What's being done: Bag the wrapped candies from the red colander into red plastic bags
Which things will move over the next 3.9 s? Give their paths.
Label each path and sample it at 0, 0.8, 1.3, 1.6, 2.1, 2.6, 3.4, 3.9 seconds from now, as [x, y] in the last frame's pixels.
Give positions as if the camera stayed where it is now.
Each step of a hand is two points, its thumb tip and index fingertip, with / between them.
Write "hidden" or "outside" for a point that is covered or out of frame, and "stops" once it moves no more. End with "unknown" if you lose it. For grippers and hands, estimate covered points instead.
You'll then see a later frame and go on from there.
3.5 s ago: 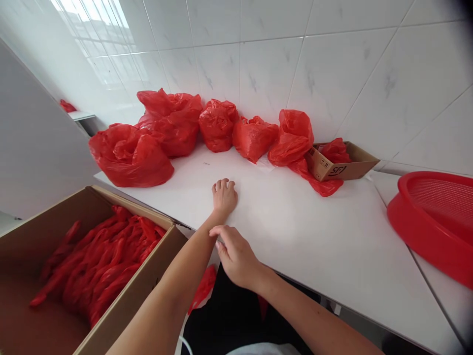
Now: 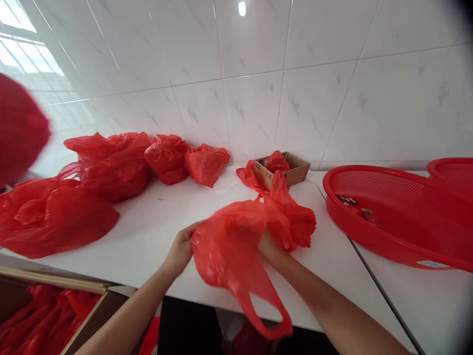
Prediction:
translucent red plastic bag: [229, 251] [188, 209] [211, 198] [243, 174] [240, 177] [237, 184] stops
small crumpled red plastic bag: hidden [260, 221] [241, 229] [244, 224] [248, 225] stops
large red bag stuffed with crumpled bags: hidden [127, 217] [127, 217] [127, 217] [127, 217] [123, 225] [145, 200] [128, 212]
left hand: [210, 238]/[214, 224] [157, 233]/[138, 217] [205, 233]/[205, 228] [217, 185]/[219, 181] [245, 214]/[242, 186] [144, 245]/[137, 211] [136, 180]/[141, 181] [128, 223]/[141, 195]
right hand: [242, 220]/[240, 225] [274, 203]/[263, 198] [243, 234]/[246, 219] [245, 232]/[247, 217] [248, 231]/[249, 216] [247, 227]/[247, 216] [250, 225]/[249, 217] [205, 186]/[204, 175]

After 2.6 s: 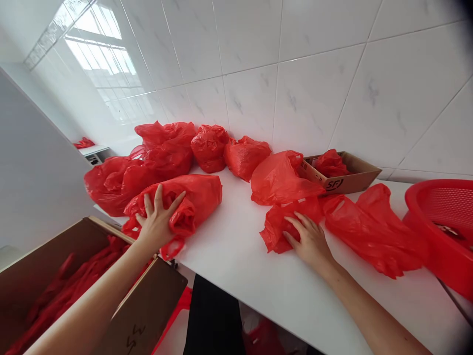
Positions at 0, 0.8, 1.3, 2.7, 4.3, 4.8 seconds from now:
large red bag stuffed with crumpled bags: [176, 205] [192, 185] [183, 195] hidden [235, 157] [235, 157]
small filled red plastic bag: [246, 157] [246, 157] [246, 157] [248, 137] [284, 153] [284, 153]
left hand: [187, 225]/[184, 194] [185, 165]/[188, 166] [177, 203]/[189, 179] unknown
right hand: [286, 230]/[286, 218] [290, 228]/[289, 220] [246, 179]/[246, 168] [253, 152]/[254, 148] outside unknown

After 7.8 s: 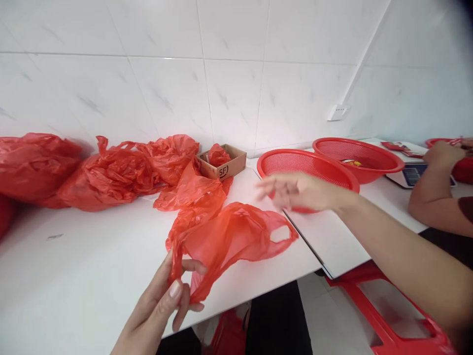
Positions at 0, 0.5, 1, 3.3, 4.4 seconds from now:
thin red plastic bag with handles: [229, 240] [230, 244] [230, 248] [222, 250] [223, 249]
red plastic colander: [307, 176] [307, 176] [307, 176] [307, 176] [324, 196]
handful of red wrapped candies: [285, 185] [286, 186] [280, 168] [241, 244] [238, 245]
small gold wrapped candy: hidden hidden hidden [253, 185] [215, 237]
right hand: [267, 201]/[251, 189] [416, 118]/[403, 142] [304, 134]/[294, 149] [254, 197]/[251, 191] [287, 213]/[284, 209]

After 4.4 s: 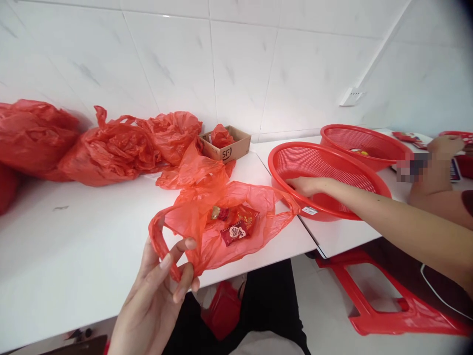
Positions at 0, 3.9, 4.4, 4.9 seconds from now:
thin red plastic bag with handles: [225, 225] hidden [204, 295] [198, 270]
red plastic colander: [327, 181] [346, 189] stops

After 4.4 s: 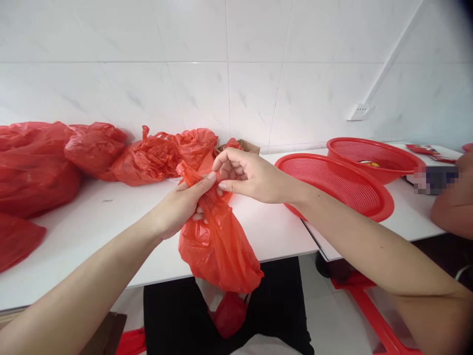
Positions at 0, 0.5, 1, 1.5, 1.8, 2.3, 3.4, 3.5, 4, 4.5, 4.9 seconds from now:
thin red plastic bag with handles: [216, 242] [214, 218] [212, 220] [215, 224] [213, 228] [211, 229] [215, 238] stops
red candy packet with white dots: hidden hidden hidden [282, 190] [273, 199] [260, 201] [244, 198] [244, 198] [245, 201] [240, 207] [244, 211]
left hand: [221, 175]/[217, 198] [219, 177]/[220, 200] [214, 182]/[216, 201] [214, 185]/[219, 203] [211, 189]/[215, 207] [210, 191]/[215, 209] [235, 211]/[229, 217] [234, 211]/[230, 217] [233, 214]/[231, 217] [226, 209]/[221, 217] [225, 206]/[226, 219]
right hand: [220, 187]/[217, 177] [236, 177]/[232, 165] [309, 208]/[312, 201] [264, 175]/[284, 181] [257, 180]/[272, 189] [256, 181]/[254, 193] [243, 206]/[239, 195] [242, 207]/[241, 195] [243, 210]/[243, 199] [250, 203]/[238, 192] [239, 209]/[239, 210]

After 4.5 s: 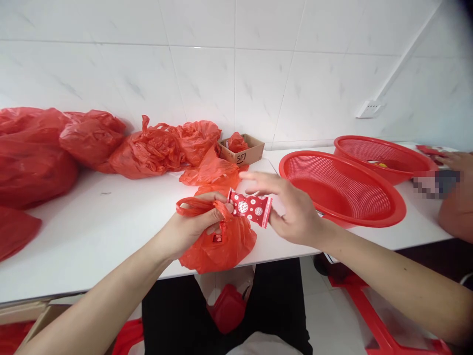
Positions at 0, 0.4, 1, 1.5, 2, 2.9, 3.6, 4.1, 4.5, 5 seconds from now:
left hand: [232, 208]/[227, 217] [232, 206]/[232, 219] [229, 211]/[233, 216] [230, 216]/[230, 218] [231, 218]/[231, 219] [233, 216]/[235, 221] [236, 220]/[238, 225] [233, 218]/[234, 224] stops
right hand: [260, 204]/[248, 191] [248, 210]/[247, 210] [249, 205]/[246, 208] [246, 206]/[242, 214] [245, 208]/[246, 214] [248, 204]/[252, 207] [248, 202]/[253, 210] [246, 199]/[247, 209] [245, 200]/[252, 209] [245, 198]/[254, 206]

